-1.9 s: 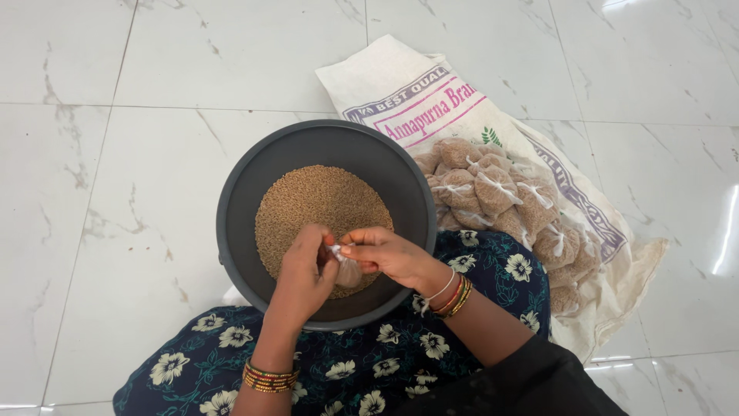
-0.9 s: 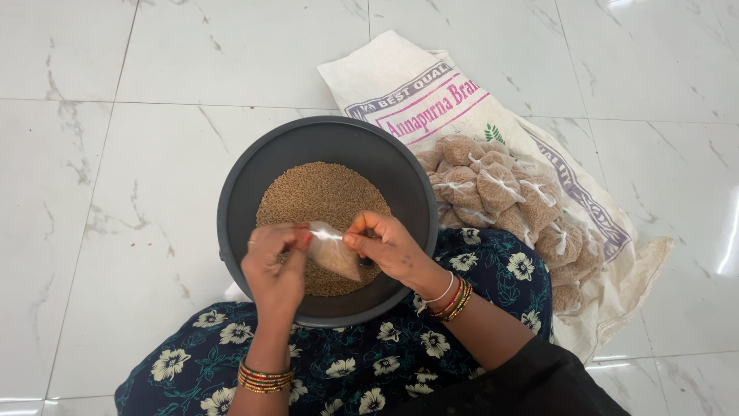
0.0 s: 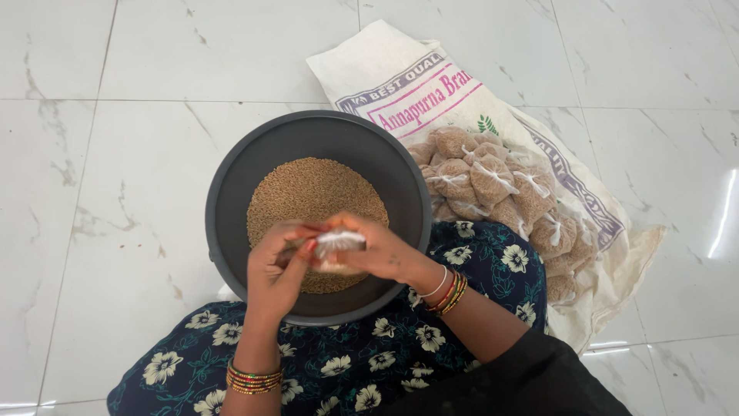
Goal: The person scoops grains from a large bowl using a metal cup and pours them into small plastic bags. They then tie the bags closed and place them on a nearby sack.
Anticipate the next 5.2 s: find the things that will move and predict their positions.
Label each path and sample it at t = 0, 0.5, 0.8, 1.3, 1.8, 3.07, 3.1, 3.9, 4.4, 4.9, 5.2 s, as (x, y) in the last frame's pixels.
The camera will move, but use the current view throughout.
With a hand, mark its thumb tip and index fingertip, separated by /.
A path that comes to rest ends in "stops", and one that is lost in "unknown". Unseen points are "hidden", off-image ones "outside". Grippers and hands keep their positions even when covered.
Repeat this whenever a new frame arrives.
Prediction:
small grain-filled bag: (337, 251) (588, 157) (585, 185) hidden hidden hidden hidden hidden hidden hidden hidden
empty translucent white bag: hidden hidden hidden hidden hidden (331, 244) (326, 233) (321, 265) (305, 244) (318, 245) (305, 236)
left hand: (312, 243)/(316, 235) (336, 256)/(329, 241) (341, 261)/(332, 244) (331, 252)/(322, 240) (316, 241)/(308, 234) (339, 267)/(327, 217) (338, 263)/(324, 216) (330, 253)/(315, 238) (292, 234)/(286, 235) (298, 242)/(288, 247) (267, 224)/(257, 241)
right hand: (328, 259)/(318, 230) (606, 153)/(610, 141) (591, 180)/(601, 169) (550, 184)/(543, 189) (377, 316)/(371, 287) (340, 226)/(329, 206) (334, 229)/(319, 203) (324, 239)/(315, 233) (324, 235)/(330, 179) (322, 245)/(313, 204) (343, 199)/(345, 187)

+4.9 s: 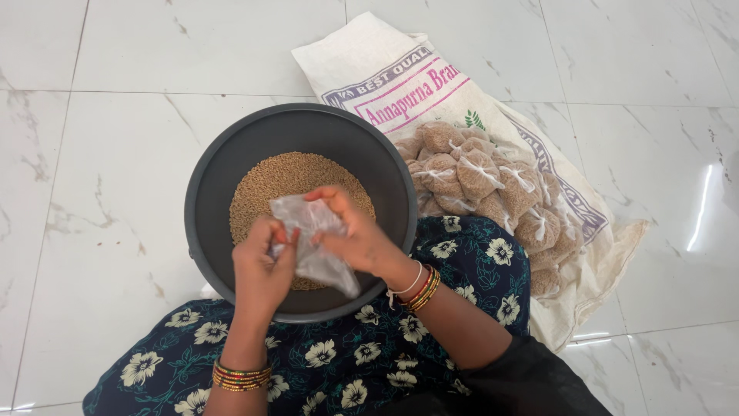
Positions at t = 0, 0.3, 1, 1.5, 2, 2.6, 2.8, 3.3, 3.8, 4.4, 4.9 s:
empty translucent white bag: (312, 240) (298, 231) (301, 224) (298, 220) (295, 240) (316, 244) (310, 222) (299, 224) (294, 226) stops
left hand: (291, 237)/(281, 242) (260, 218)/(250, 236) (328, 253)/(265, 186) (266, 236)/(271, 220) (273, 236)/(276, 211) (296, 249)/(292, 236) (304, 249)/(307, 239) (277, 247)/(279, 213) (276, 251)/(274, 213) (275, 249)/(266, 210) (276, 250)/(265, 211)
right hand: (316, 240)/(307, 199) (337, 193)/(338, 181) (323, 224)/(329, 216) (328, 231)/(344, 233) (322, 233)/(321, 213) (337, 228)/(315, 218) (327, 238)/(310, 190) (357, 233)/(336, 234) (349, 242)/(352, 236) (374, 259)/(336, 273) (358, 213)/(351, 203)

